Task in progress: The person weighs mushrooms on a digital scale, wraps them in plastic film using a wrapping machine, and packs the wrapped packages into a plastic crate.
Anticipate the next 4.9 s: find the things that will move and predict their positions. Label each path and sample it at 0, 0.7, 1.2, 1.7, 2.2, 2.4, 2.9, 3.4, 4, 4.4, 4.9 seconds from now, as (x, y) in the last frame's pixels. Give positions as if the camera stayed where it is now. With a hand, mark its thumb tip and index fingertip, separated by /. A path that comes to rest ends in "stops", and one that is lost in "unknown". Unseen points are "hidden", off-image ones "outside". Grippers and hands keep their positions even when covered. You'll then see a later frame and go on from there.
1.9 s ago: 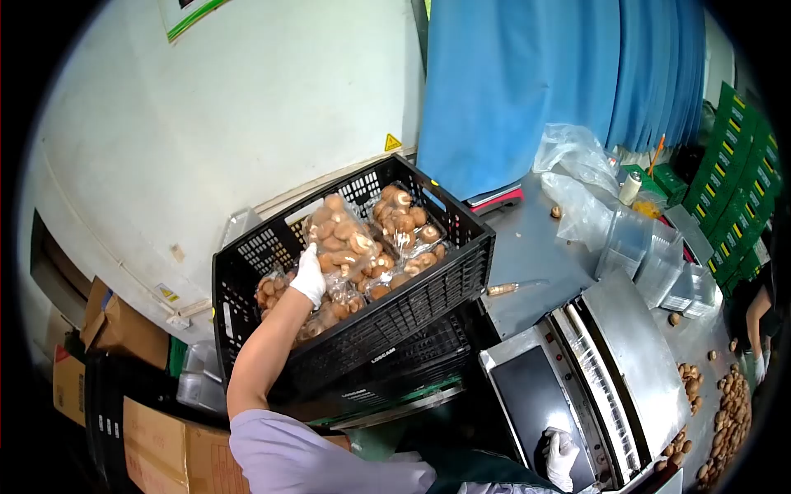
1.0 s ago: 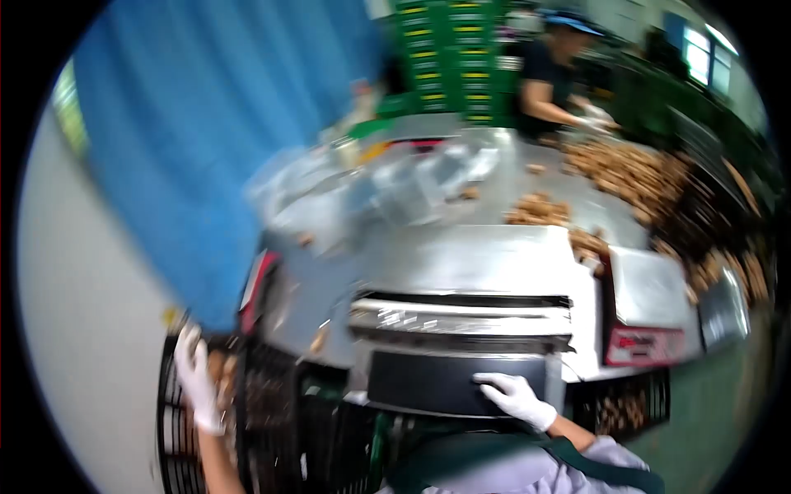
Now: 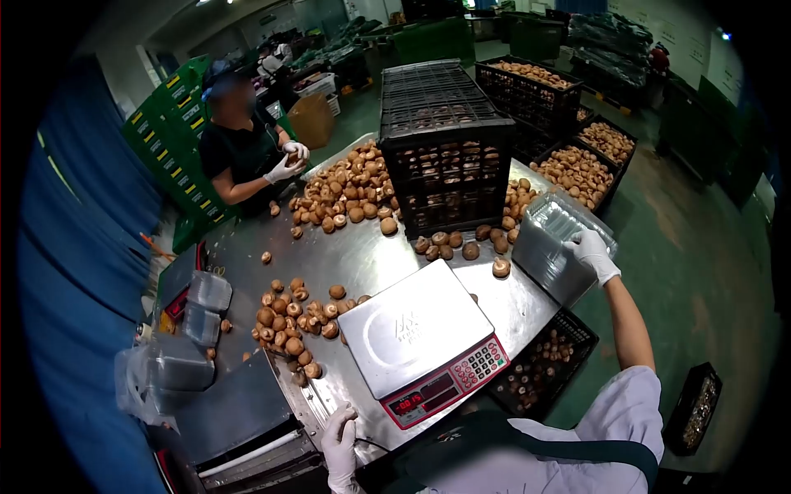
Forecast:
clear plastic tray: (566, 237) (411, 329) (420, 337) stops
handful of brown mushrooms: hidden (302, 342) (302, 342) (297, 327) (305, 340) (304, 334) (382, 314) (428, 321) stops
small bunch of brown mushrooms: hidden hidden hidden hidden hidden hidden hidden hidden (306, 328) (306, 328) (314, 307)
left hand: (352, 423)/(353, 414) (322, 387)/(328, 385) (299, 377)/(311, 370) (281, 351)/(289, 333) (281, 350)/(291, 331) (278, 342)/(289, 324) (340, 309)/(367, 294) (369, 342)/(395, 340) (318, 343)/(301, 339) (327, 335)/(288, 328) (341, 317)/(320, 298)
right hand: (565, 246)/(569, 244) (448, 344)/(444, 337) (350, 257)/(362, 262) (280, 290)/(287, 297) (281, 327)/(283, 328) (279, 320)/(281, 323) (364, 283)/(364, 288) (436, 306)/(429, 280) (405, 281)/(402, 258) (375, 280)/(374, 257) (354, 269)/(350, 254)

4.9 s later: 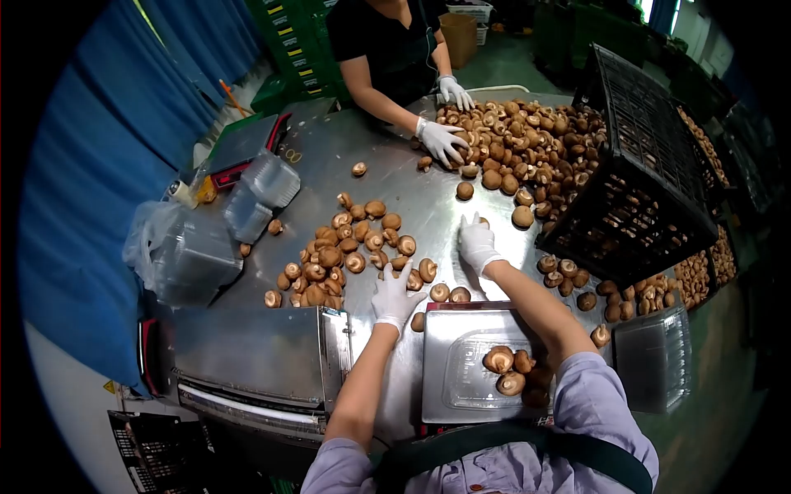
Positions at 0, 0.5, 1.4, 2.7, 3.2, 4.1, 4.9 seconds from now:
handful of brown mushrooms: (518, 370) (518, 370) (530, 376) (521, 382) (524, 386) (524, 386) (517, 382)
brown mushroom: (476, 228) (502, 261) (553, 366) hidden hidden hidden hidden
small bunch of brown mushrooms: (398, 269) (404, 275) (492, 364) (469, 371) (474, 367) (459, 363) (459, 363)
left hand: (423, 296)/(410, 262) (417, 284)/(408, 265) (498, 384)/(493, 349) (462, 339)/(458, 329) (465, 355)/(468, 337) (410, 347)/(398, 331) (437, 372)/(435, 364)
right hand: (461, 242)/(465, 223) (500, 270)/(496, 250) (552, 383)/(552, 353) (535, 378)/(538, 349) (485, 362)/(481, 329) (579, 382)/(585, 367) (511, 410)/(522, 385)

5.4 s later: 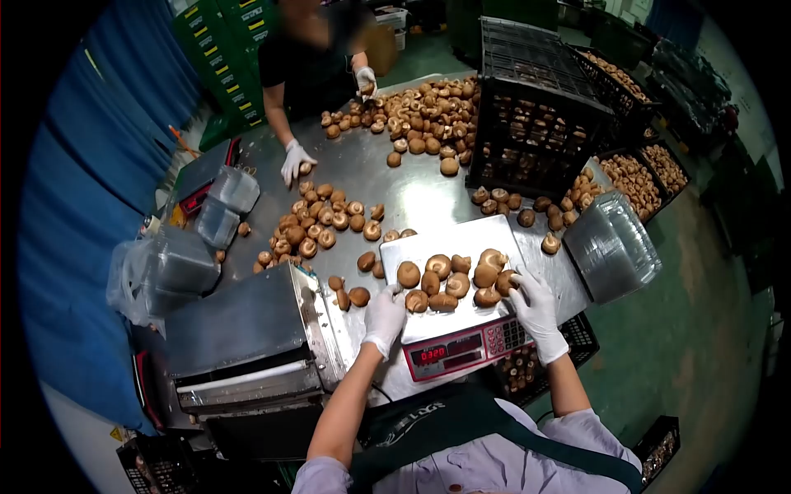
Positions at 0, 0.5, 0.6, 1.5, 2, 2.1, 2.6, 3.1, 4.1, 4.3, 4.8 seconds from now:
clear plastic tray: (457, 284) (451, 283) (441, 283) (224, 331) (223, 340) (219, 341) (221, 338) (222, 338) (222, 338) (222, 338) (228, 334)
handful of brown mushrooms: (475, 279) (466, 280) (457, 280) (233, 328) (229, 338) (224, 339) (227, 335) (230, 335) (230, 335) (231, 336) (237, 332)
small bunch of brown mushrooms: (417, 283) (408, 281) (400, 281) (203, 336) hidden hidden hidden (199, 345) (199, 345) (199, 345) (204, 341)
sheet of clear plastic film: hidden hidden hidden hidden hidden hidden (229, 379) (230, 382) (233, 322) (224, 332) (230, 333)
left hand: (401, 295)/(397, 288) (392, 289)/(387, 289) (382, 290)/(378, 290) (193, 348)/(196, 348) (206, 347)/(207, 325) (207, 345)/(208, 325) (206, 345)/(207, 325) (191, 393)/(198, 386) (192, 318)/(190, 302) (183, 329)/(188, 318) (192, 340)/(199, 350)
right hand: (513, 292)/(516, 276) (508, 270)/(506, 275) (500, 268)/(499, 274) (247, 310)/(260, 309) (227, 329)/(224, 320) (219, 335)/(214, 323) (219, 324)/(218, 307) (269, 385)/(254, 374) (249, 295)/(247, 276) (240, 311)/(248, 309) (254, 321)/(266, 326)

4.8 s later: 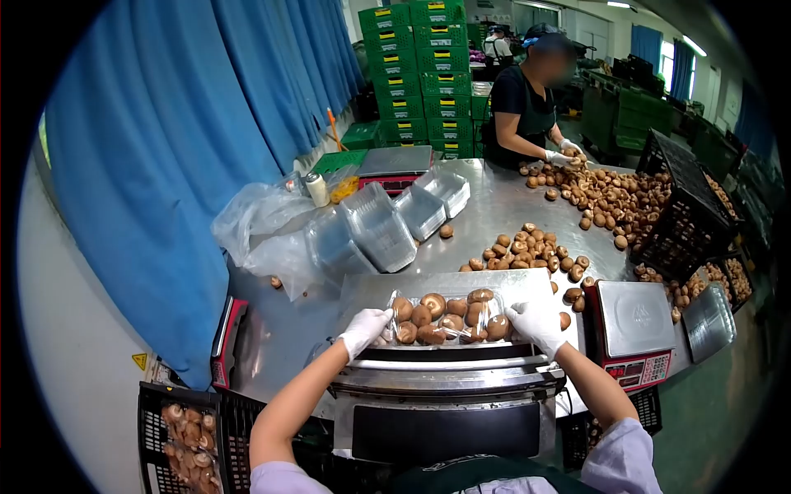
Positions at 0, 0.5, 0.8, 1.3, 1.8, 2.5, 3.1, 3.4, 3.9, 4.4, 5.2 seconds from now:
clear plastic tray: (449, 319) (455, 442) (459, 443) (468, 462) (494, 473) (527, 484) outside outside (197, 489) hidden hidden
handful of brown mushrooms: (467, 319) (474, 441) (479, 442) (495, 460) (520, 466) (540, 473) (150, 490) outside hidden hidden hidden
small bunch of brown mushrooms: (409, 317) (413, 443) (413, 443) (408, 472) outside outside outside outside hidden hidden hidden
sheet of clear plastic film: (449, 319) (455, 436) (459, 438) (467, 453) (491, 466) (523, 482) outside outside (197, 489) hidden hidden
left hand: (391, 312)/(391, 325) (391, 442)/(392, 454) (388, 433)/(387, 447) (446, 483)/(447, 485) (477, 484)/(481, 482) (505, 487)/(480, 488) outside outside (195, 493)/(176, 482) (554, 436)/(555, 426) (622, 382)/(617, 377)
right hand: (505, 310)/(506, 319) (517, 432)/(520, 435) (525, 421)/(529, 425) (519, 439)/(508, 437) (564, 382)/(538, 399) (495, 457)/(481, 457) (482, 429)/(476, 429) (483, 420)/(478, 420) (476, 435)/(471, 430) (630, 390)/(631, 383) (717, 319)/(718, 322)

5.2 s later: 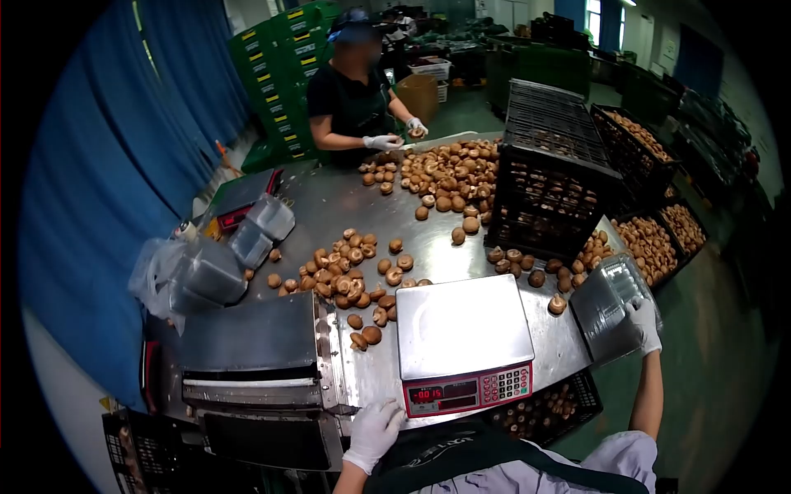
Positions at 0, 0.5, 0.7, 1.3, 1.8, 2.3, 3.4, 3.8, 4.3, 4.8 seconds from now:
clear plastic tray: (618, 303) (536, 257) (466, 334) (461, 341) stops
left hand: (402, 415)/(397, 407) (374, 373)/(372, 366) (358, 360)/(362, 360) (378, 341)/(360, 334) (381, 341)/(362, 332) (383, 342)/(363, 333) (379, 340)/(360, 328) (376, 339)/(356, 324) (377, 343)/(358, 327) (349, 331)/(348, 337)
right hand: (625, 305)/(629, 309) (555, 307)/(550, 303) (477, 354)/(476, 343) (368, 261)/(361, 251) (356, 265)/(345, 247) (369, 245)/(367, 249) (591, 393)/(604, 390) (587, 393)/(597, 394) (578, 375)/(588, 377) (453, 253)/(454, 252)

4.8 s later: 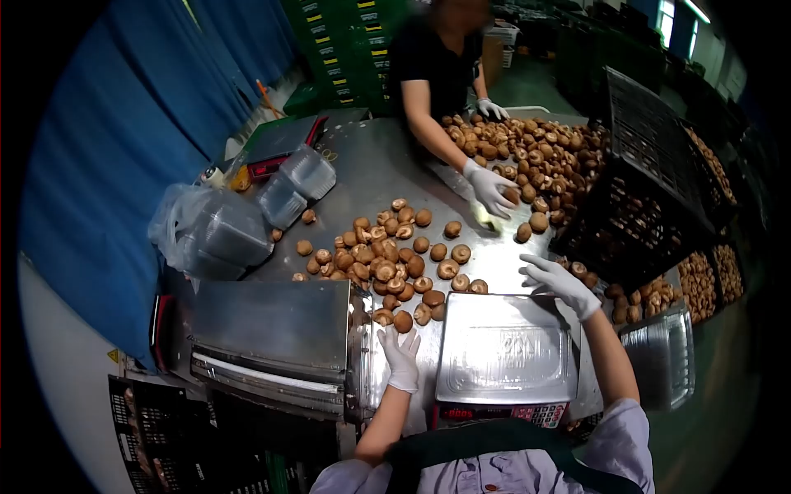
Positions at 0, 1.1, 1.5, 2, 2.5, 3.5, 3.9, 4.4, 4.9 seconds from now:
handful of brown mushrooms: (423, 298) (411, 282) (411, 279) (437, 274) (504, 351) (510, 358) stops
left hand: (384, 328)/(381, 328) (371, 297)/(397, 284) (384, 276)/(410, 268) (410, 279)/(433, 262) (496, 350)/(503, 337) (479, 365)/(459, 334) (500, 373)/(487, 337) (472, 357)/(464, 333) (432, 347)/(427, 332)
right hand: (526, 268)/(523, 260) (397, 252)/(397, 253) (394, 270)/(394, 258) (426, 267)/(425, 236) (514, 346)/(532, 321) (553, 355)/(563, 339) (550, 372)/(552, 353) (576, 362)/(584, 346) (579, 361)/(583, 348)

